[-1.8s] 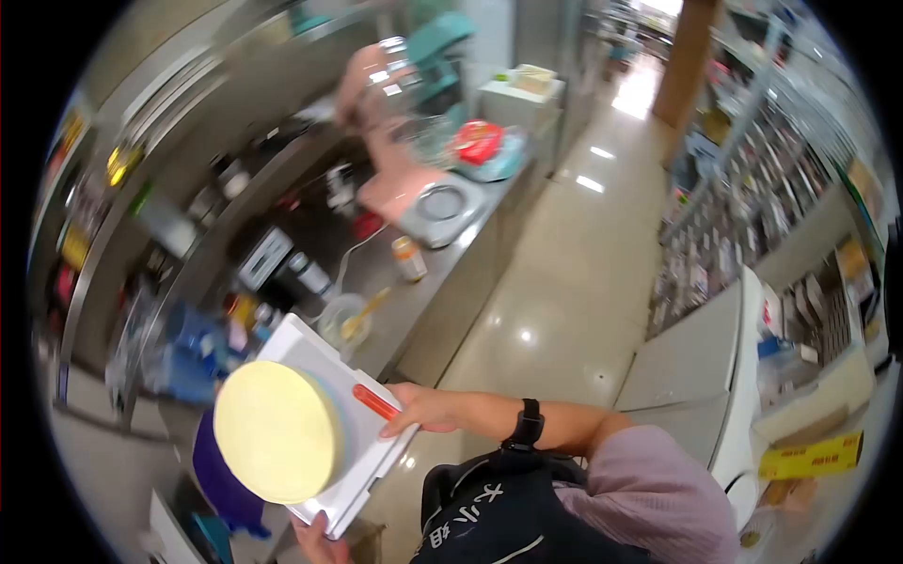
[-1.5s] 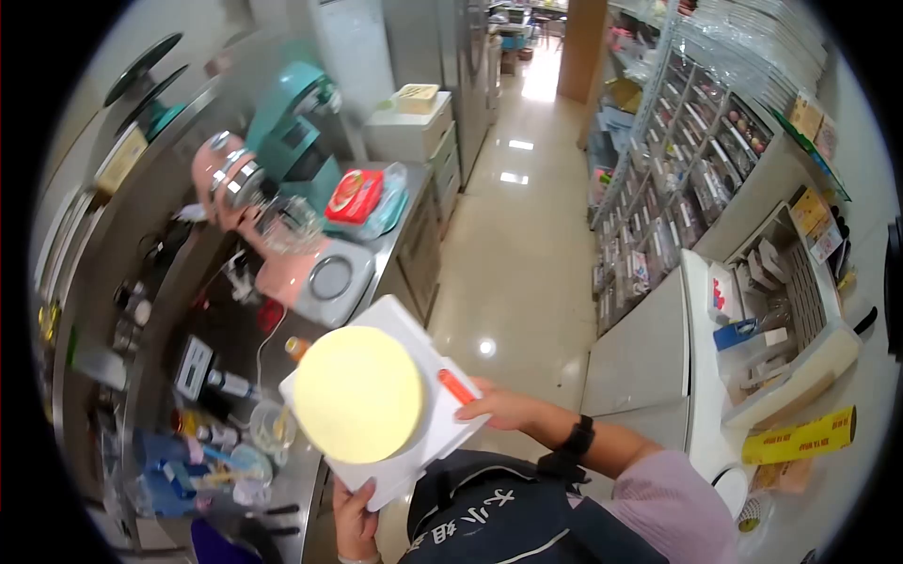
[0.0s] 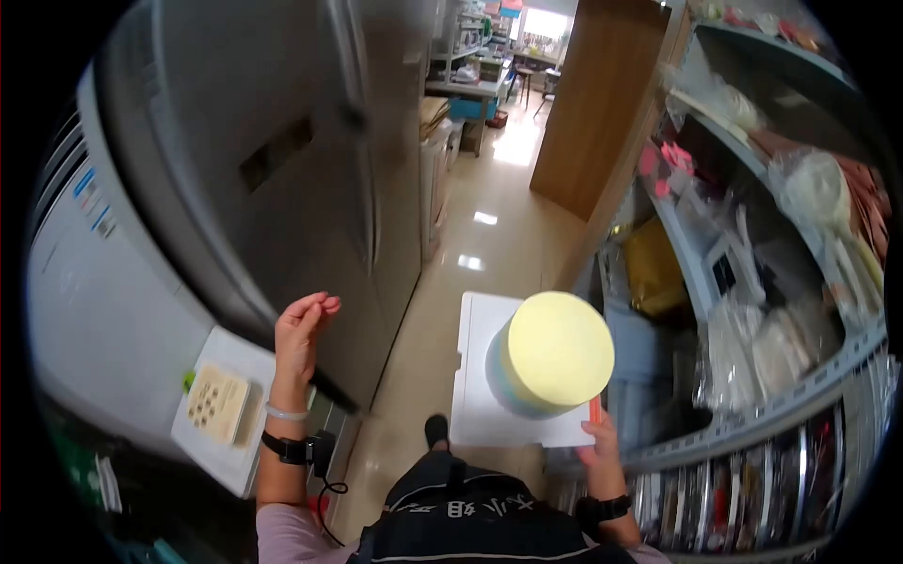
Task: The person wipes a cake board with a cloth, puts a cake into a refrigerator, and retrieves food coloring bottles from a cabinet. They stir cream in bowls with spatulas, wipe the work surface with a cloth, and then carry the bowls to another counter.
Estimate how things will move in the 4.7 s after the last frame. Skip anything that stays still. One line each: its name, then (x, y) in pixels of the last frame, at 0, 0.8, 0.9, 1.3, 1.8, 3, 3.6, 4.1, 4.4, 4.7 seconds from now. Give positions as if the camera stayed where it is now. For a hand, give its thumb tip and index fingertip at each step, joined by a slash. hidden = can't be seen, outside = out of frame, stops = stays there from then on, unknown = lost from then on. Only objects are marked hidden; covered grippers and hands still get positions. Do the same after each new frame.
yellow and blue cake on white board: (543, 361) (515, 155) (514, 150) (484, 167) (434, 204) (295, 239) (277, 240) (277, 240) hidden hidden
tall grey refrigerator door: (261, 176) (215, 177) (208, 183) (260, 368) (251, 447) (270, 425) (266, 403) (238, 275) (331, 199) (308, 241)
left hand: (311, 297)/(322, 296) (383, 145)/(383, 153) (402, 157)/(405, 165) (396, 355)/(390, 355) (318, 479)/(310, 480) (349, 465)/(356, 471) (339, 448)/(352, 456) (339, 405)/(354, 420) (398, 295)/(396, 319) (452, 349)/(415, 356)
right hand: (585, 421)/(577, 389) (556, 180)/(543, 175) (554, 172)/(539, 168) (522, 168)/(502, 169) (472, 190)/(451, 196) (326, 233)/(326, 235) (305, 230)/(307, 224) (384, 303)/(385, 303) (426, 315)/(424, 320) (427, 322)/(422, 327)

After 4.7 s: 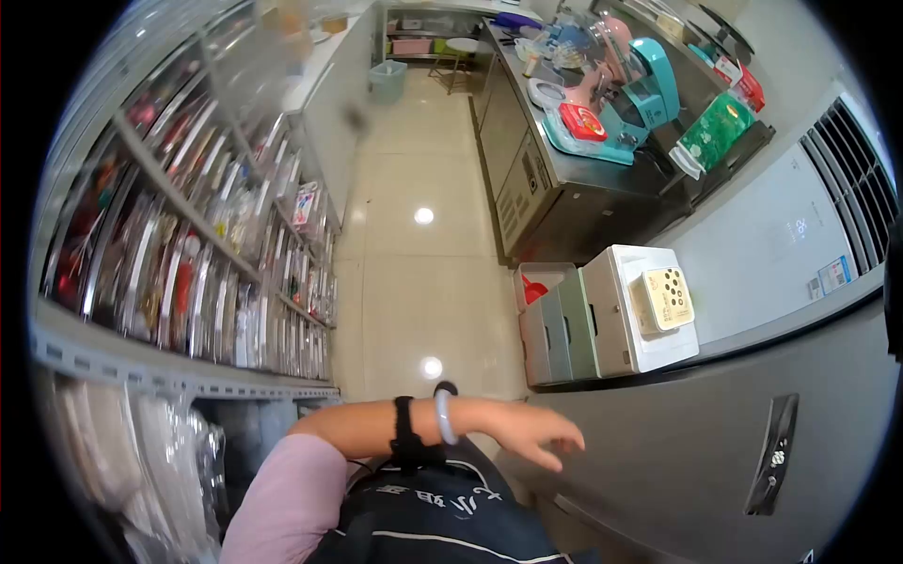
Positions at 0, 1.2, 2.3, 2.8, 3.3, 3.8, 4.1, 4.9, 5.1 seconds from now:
blue food coloring bottle: hidden (562, 62) (562, 62) (563, 57) (534, 15) (432, 9) (385, 26) (361, 82) (357, 109)
yellow food coloring bottle: hidden (522, 41) (522, 41) (552, 65) (533, 18) outside (387, 6) (369, 62) (366, 91)
purple food coloring bottle: hidden (552, 48) (552, 48) (530, 34) (505, 19) (386, 56) (352, 99) (384, 130) (392, 138)
white cabinet door: (325, 155) (325, 155) (325, 155) (325, 155) (325, 155) (325, 155) (316, 169) (364, 191) (396, 204)
left hand: (555, 465)/(580, 443) (339, 172)/(336, 174) (534, 26)/(539, 25) (554, 46)/(559, 47) (500, 15)/(500, 15) (383, 48)/(378, 57) (348, 90)/(340, 105) (375, 120)/(370, 126) (398, 134)/(396, 140)
right hand: (528, 504)/(529, 498) (485, 70)/(487, 70) (561, 51)/(572, 51) (562, 48)/(571, 51) (530, 8)/(539, 7) (433, 2)/outside (385, 18)/(383, 17) (361, 76)/(353, 79) (357, 102)/(349, 106)

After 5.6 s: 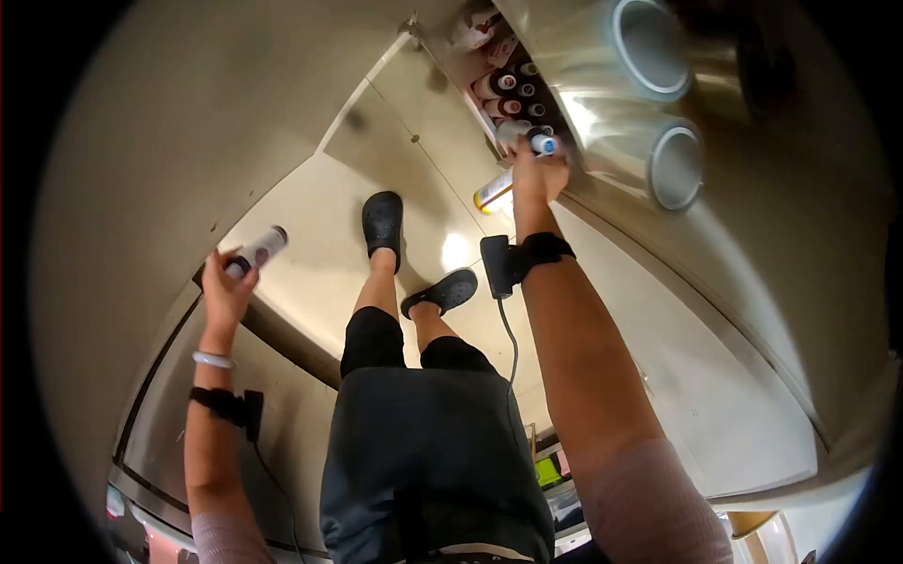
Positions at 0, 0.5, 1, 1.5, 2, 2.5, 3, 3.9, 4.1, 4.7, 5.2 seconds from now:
yellow food coloring bottle: (497, 192) (521, 155) (529, 133) hidden hidden hidden hidden hidden hidden hidden hidden
purple food coloring bottle: (257, 251) (408, 228) (426, 230) (431, 237) (440, 206) (503, 130) (499, 119) hidden hidden hidden hidden
white cabinet door: (183, 169) (183, 169) (183, 169) (183, 169) (183, 169) (183, 169) (183, 169) (297, 104) (376, 85) (656, 372) (656, 372)
left hand: (252, 264)/(235, 239) (404, 244)/(383, 203) (422, 243)/(403, 212) (426, 250)/(410, 220) (438, 220)/(415, 197) (427, 242)/(421, 223) (245, 273)/(226, 253) (294, 402)/(263, 377) (459, 509)/(448, 476) outside unknown
right hand: (518, 136)/(547, 139) (557, 104)/(570, 118) (562, 98)/(577, 107) (563, 81)/(582, 88) (513, 130)/(531, 135) (495, 134)/(518, 127) (504, 113)/(522, 105) (478, 345)/(484, 328) (549, 419)/(553, 405) (520, 513)/(513, 509) unknown

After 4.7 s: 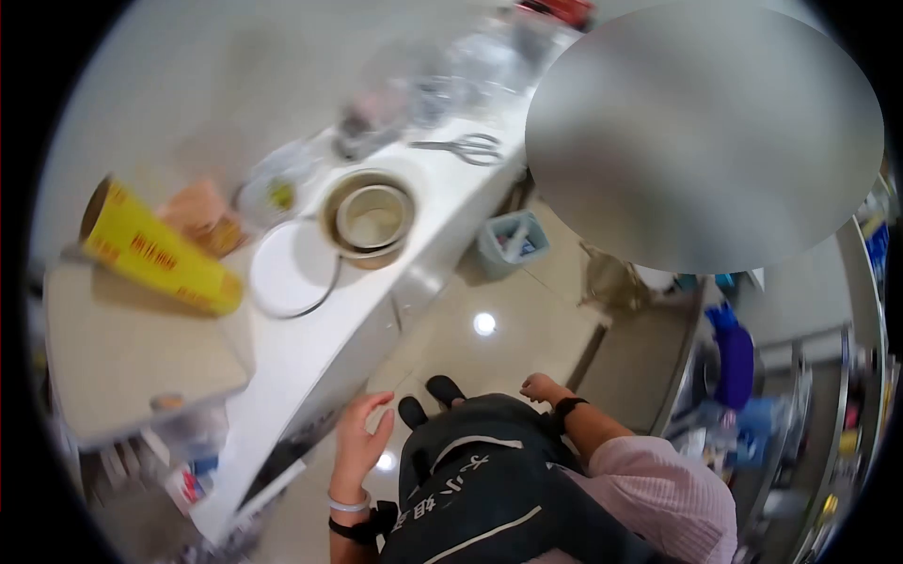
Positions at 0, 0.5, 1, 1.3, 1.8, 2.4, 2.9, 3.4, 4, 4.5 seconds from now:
right hand: (520, 383)/(523, 384) (852, 412)/(865, 417) (836, 492)/(843, 488) (835, 484)/(842, 475) unknown

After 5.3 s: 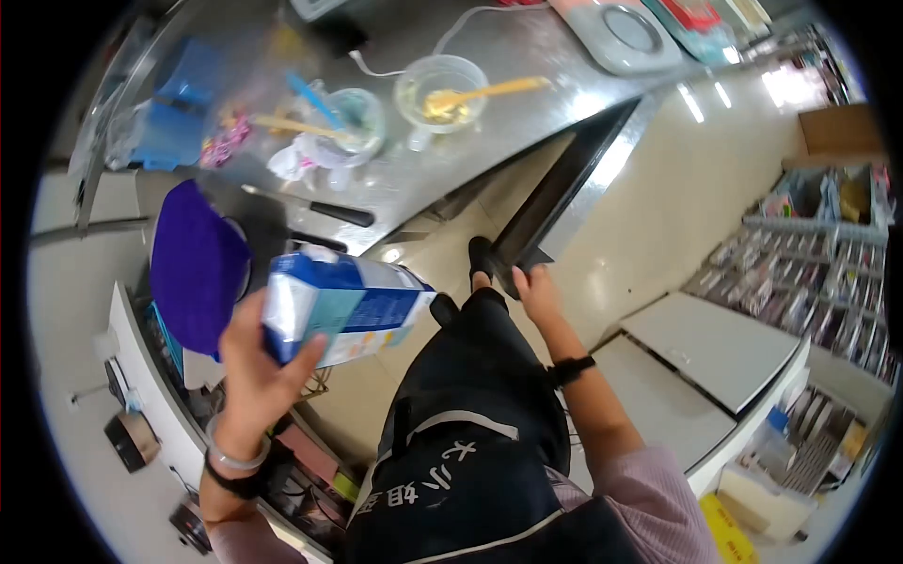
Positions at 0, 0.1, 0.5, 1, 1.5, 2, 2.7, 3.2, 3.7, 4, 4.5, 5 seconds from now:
blue and white cream carton: (346, 307) (419, 296) (510, 225) (479, 175) (461, 171) (462, 174) hidden hidden hidden hidden hidden hidden
stainless steel counter fridge door: (571, 183) (600, 199) (654, 204) (641, 217) (641, 220) (642, 217) (618, 180) (524, 145) hidden hidden hidden hidden
clear measuring cup with yellow cream: (440, 94) (440, 94) (440, 94) (440, 94) (440, 94) (440, 94) (440, 94) (440, 94) (371, 45) (233, 53) stops
yellow spatula: (487, 92) (487, 92) (487, 92) (487, 92) (487, 92) (487, 92) (487, 92) (487, 92) (368, 5) (106, 86) stops
blue spatula: (316, 103) (316, 103) (316, 103) (316, 103) (316, 103) (316, 103) (316, 103) (316, 103) (316, 103) (315, 103) (344, 90) (336, 51)
left hand: (315, 333)/(284, 285) (399, 311)/(375, 268) (504, 225)/(484, 209) (476, 185)/(464, 162) (453, 174)/(443, 166) (450, 173)/(436, 156) (535, 277)/(533, 267) (370, 282)/(366, 272) (305, 223)/(297, 203) (328, 177)/(321, 172) (334, 171)/(343, 185) (329, 169)/(337, 185)
right hand: (517, 266)/(532, 271) (558, 292)/(576, 299) (654, 313)/(670, 318) (669, 334)/(688, 324) (662, 346)/(686, 337) (657, 347)/(683, 336) (577, 316)/(590, 305) (403, 144)/(409, 153) (386, 101)/(397, 94) (268, 84)/(263, 61) (340, 62)/(355, 54) (346, 23)/(355, 20)

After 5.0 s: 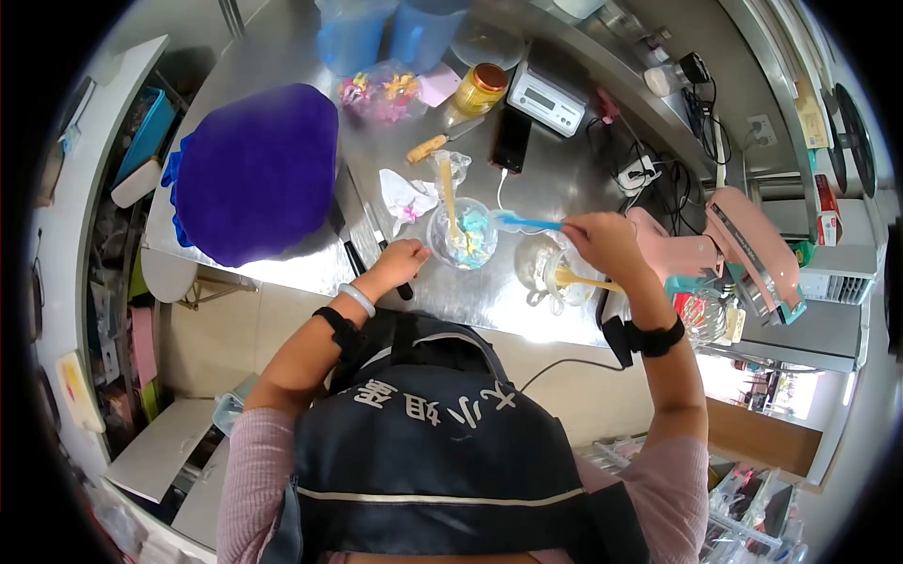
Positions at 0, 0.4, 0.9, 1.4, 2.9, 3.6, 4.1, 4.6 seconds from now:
blue spatula: (533, 223) (544, 250) (584, 289) (589, 297) stops
pale beige spatula: (449, 200) (449, 200) (449, 200) (456, 200) (491, 264) (496, 257) (475, 264) (482, 261)
clear measuring cup with blue mixed cream: (463, 234) (463, 233) (464, 233) (466, 237) (471, 251) stops
right hand: (563, 231)/(564, 230) (588, 263)/(577, 250) (603, 296)/(601, 301) (451, 179)/(460, 166) (525, 292)/(517, 271) (516, 297)/(509, 276) (500, 295)/(495, 279) (505, 293)/(501, 275)

